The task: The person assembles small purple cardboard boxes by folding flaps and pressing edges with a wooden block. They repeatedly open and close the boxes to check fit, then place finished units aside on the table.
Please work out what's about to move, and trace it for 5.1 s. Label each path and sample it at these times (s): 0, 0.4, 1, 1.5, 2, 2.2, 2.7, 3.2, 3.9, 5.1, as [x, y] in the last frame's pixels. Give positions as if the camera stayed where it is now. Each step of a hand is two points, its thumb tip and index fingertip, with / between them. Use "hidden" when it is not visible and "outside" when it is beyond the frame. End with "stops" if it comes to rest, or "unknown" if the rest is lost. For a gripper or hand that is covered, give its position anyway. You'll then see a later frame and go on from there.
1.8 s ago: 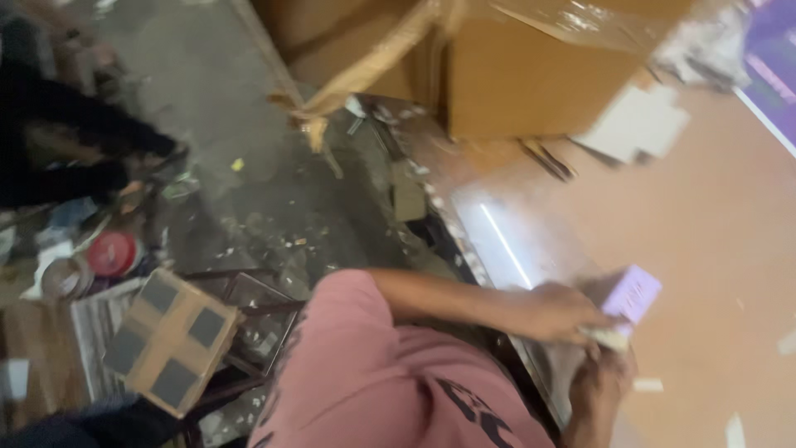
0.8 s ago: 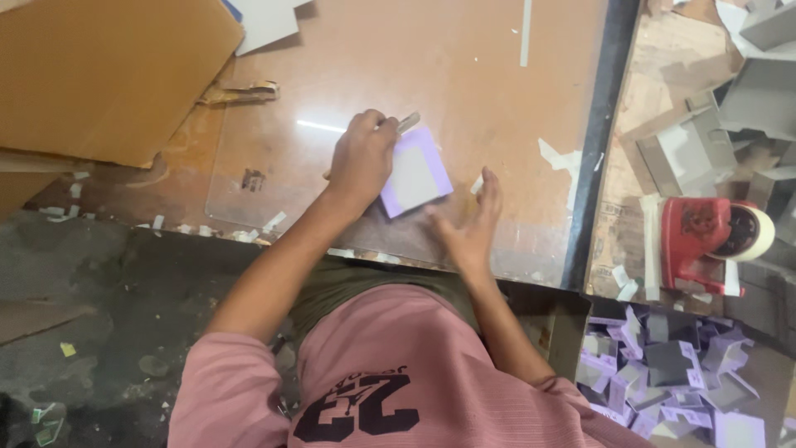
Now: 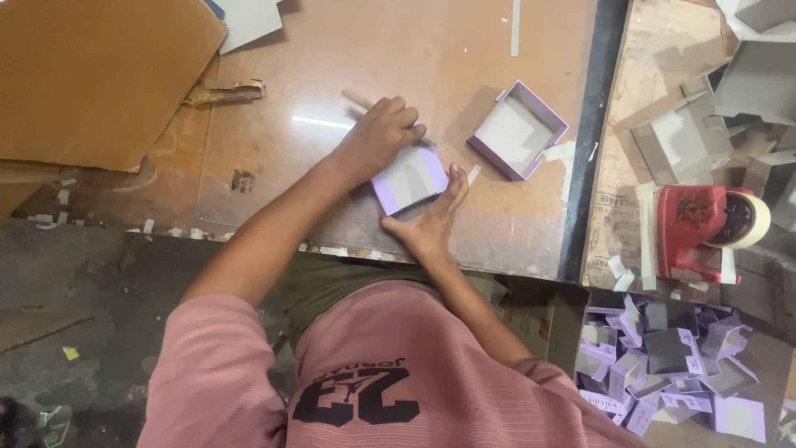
wooden block: [386, 117] [403, 214] [292, 159] [277, 160] [360, 164] [357, 158] [350, 142] [330, 162] [290, 129] [290, 129]
small purple cardboard box: [410, 180] [405, 163] [367, 161] [378, 153] [377, 128] [371, 123] [367, 127] [424, 155] [421, 168] [436, 186]
left hand: [412, 142]/[418, 134] [395, 229]/[405, 212] [291, 153]/[299, 152] [327, 156]/[330, 146] [357, 181]/[358, 165] [410, 233]/[413, 225] [355, 165]/[356, 161] [334, 170]/[336, 163] [406, 138]/[403, 140] [428, 167]/[432, 139]
right hand: [385, 215]/[459, 166] [390, 202]/[459, 163] [371, 243]/[335, 232] [419, 149]/[405, 118] [390, 160]/[374, 114] [398, 161]/[371, 113] [383, 156]/[365, 109] [460, 144]/[454, 125] [456, 166]/[458, 145] [473, 187]/[468, 165]

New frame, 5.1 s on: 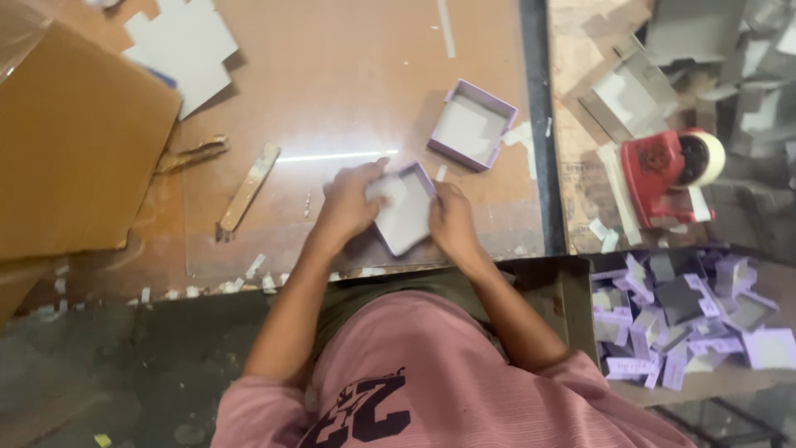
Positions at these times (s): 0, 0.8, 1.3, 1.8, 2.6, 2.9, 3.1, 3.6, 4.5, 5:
wooden block: [249, 188] [282, 185] [355, 188] [401, 193] [356, 169] [357, 199] [338, 181] [374, 174] [379, 168] [378, 165]
small purple cardboard box: [473, 124] [490, 132] [422, 170] [405, 189] [405, 198] [405, 190] [415, 172] [410, 201] [418, 156] [415, 146]
left hand: [389, 193]/[387, 166] [275, 201]/[266, 195] [343, 201]/[347, 169] [383, 218]/[415, 182] [377, 187]/[370, 164] [378, 208]/[377, 184] [355, 184]/[342, 168] [370, 189]/[363, 186] [379, 179]/[377, 168] [378, 177]/[377, 171]
right hand: [440, 201]/[431, 181] [485, 181]/[495, 154] [417, 195]/[414, 188] [412, 217]/[404, 186] [449, 197]/[429, 189] [435, 219]/[433, 193] [426, 217]/[424, 208] [422, 188]/[429, 158] [446, 187]/[438, 157] [445, 185]/[433, 155]

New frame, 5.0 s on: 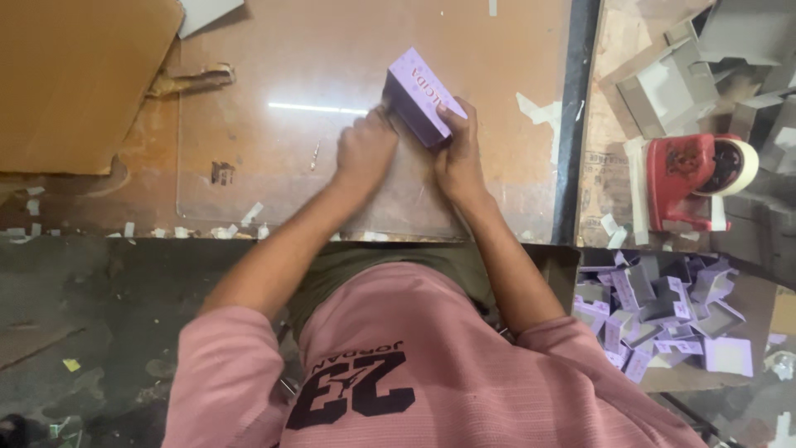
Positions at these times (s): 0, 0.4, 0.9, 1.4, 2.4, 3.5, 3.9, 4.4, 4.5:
wooden block: [379, 115] [400, 140] [390, 122] [375, 115] [338, 100] [339, 123] [374, 138] hidden hidden
small purple cardboard box: [423, 98] [424, 102] [420, 101] [424, 93] [384, 106] [372, 94] [376, 92] [371, 89] [371, 84]
left hand: [376, 130]/[376, 122] [394, 152]/[396, 137] [392, 152]/[391, 134] [404, 149]/[400, 143] [337, 111]/[336, 115] [337, 140]/[331, 123] [371, 156]/[367, 150] [369, 161]/[371, 149] [367, 165]/[372, 156]
right hand: [448, 146]/[442, 110] [447, 144]/[443, 110] [445, 143]/[444, 109] [444, 136]/[442, 103] [411, 190]/[415, 184] [396, 131]/[387, 101] [397, 132]/[392, 100] [394, 131]/[386, 96] [394, 130]/[387, 93]

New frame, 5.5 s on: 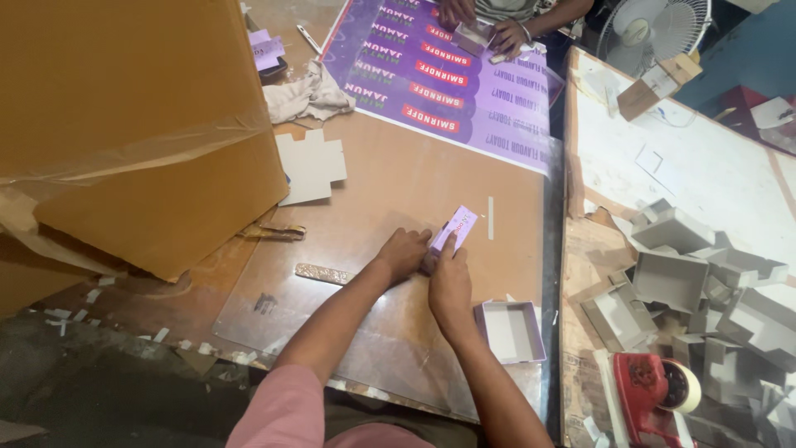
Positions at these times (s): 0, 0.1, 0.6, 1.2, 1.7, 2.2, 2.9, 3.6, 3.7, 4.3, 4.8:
wooden block: [326, 274] [326, 274] [326, 274] [326, 274] [326, 274] [355, 291] [445, 320] [446, 315] [446, 327] [430, 301] [418, 295]
small purple cardboard box: [450, 235] [448, 235] [447, 230] [462, 240] outside hidden hidden hidden hidden hidden hidden
small purple cardboard box: [509, 331] [509, 331] [509, 331] [509, 331] [509, 331] [509, 326] [488, 304] [487, 319] [484, 321] [460, 297] [448, 294]
left hand: [413, 265]/[418, 257] [412, 265]/[418, 258] [413, 254]/[416, 252] [422, 248]/[432, 239] [409, 253]/[410, 252] [351, 302]/[352, 286] [424, 333]/[439, 314] [429, 331]/[439, 312] [429, 340]/[440, 320] [421, 334]/[423, 306] [406, 309]/[410, 290]
right hand: [435, 260]/[455, 234] [434, 261]/[455, 235] [435, 258]/[454, 230] [453, 251]/[477, 241] outside [526, 337]/[543, 322] [479, 315]/[474, 284] [480, 316]/[476, 290] [483, 316]/[479, 290] [465, 332]/[490, 324] [446, 326]/[466, 309]

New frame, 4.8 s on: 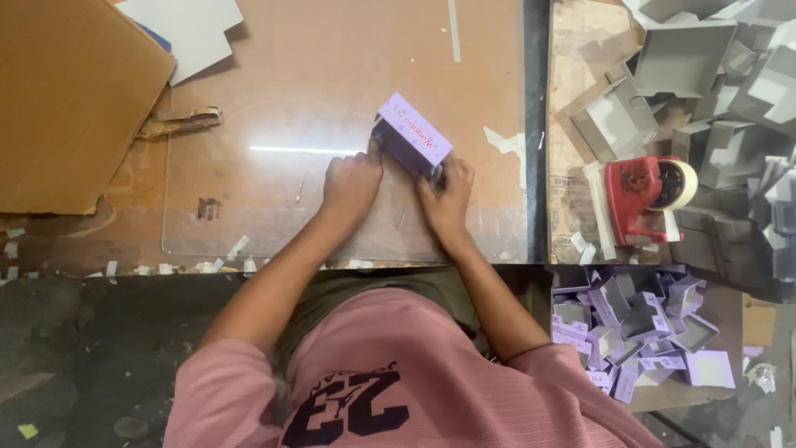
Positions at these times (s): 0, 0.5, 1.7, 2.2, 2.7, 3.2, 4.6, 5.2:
wooden block: [374, 147] [368, 147] [372, 128] [371, 131] [378, 118] [369, 141] [405, 172] [393, 155]
small purple cardboard box: [412, 137] [412, 131] [389, 143] [378, 140] [398, 150] [376, 150] [388, 138] [377, 149]
left hand: [367, 164]/[368, 140] [362, 170]/[361, 150] [369, 158]/[385, 128] [354, 147]/[364, 121] [374, 144]/[386, 113] [347, 156]/[362, 123] [385, 186]/[392, 168] [376, 175]/[377, 147]
right hand: [416, 175]/[438, 150] [423, 169]/[434, 143] [422, 171]/[402, 161] [411, 179]/[399, 170] [410, 182]/[400, 171] [400, 187]/[389, 178] [387, 191]/[385, 189] [377, 193]/[377, 188]

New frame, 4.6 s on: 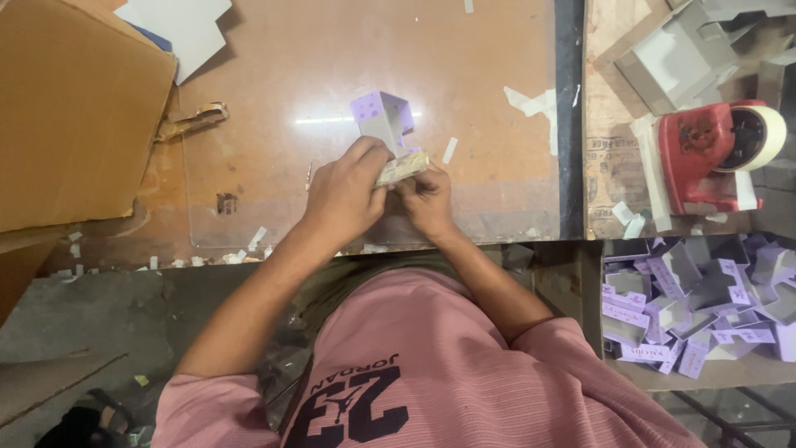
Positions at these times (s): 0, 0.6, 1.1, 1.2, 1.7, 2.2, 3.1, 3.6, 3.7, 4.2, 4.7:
wooden block: [396, 172] [384, 150] [369, 146] [365, 154] [349, 166] [353, 178] [362, 155] [366, 154] [365, 156] [366, 131] [350, 122]
small purple cardboard box: [383, 128] [372, 141] [378, 139] [375, 139] [377, 133] [380, 138] [383, 124] [384, 120] [384, 124] [385, 121] [391, 117]
left hand: [381, 183]/[387, 163] [373, 171]/[371, 140] [372, 168]/[363, 140] [371, 170]/[360, 139] [392, 170]/[358, 136] [382, 161]/[365, 143] [399, 148]/[376, 135] [398, 147]/[373, 138] [398, 148]/[372, 138] [372, 139]/[350, 122] [377, 123]/[388, 103]
right hand: [394, 181]/[392, 179] [380, 187]/[381, 180] [380, 176]/[380, 176] [382, 175]/[382, 175] [404, 166]/[399, 172] [403, 165]/[394, 169] [414, 154]/[414, 151] [421, 150]/[413, 151] [422, 153]/[422, 144] [418, 143]/[411, 153] [419, 143]/[416, 158]

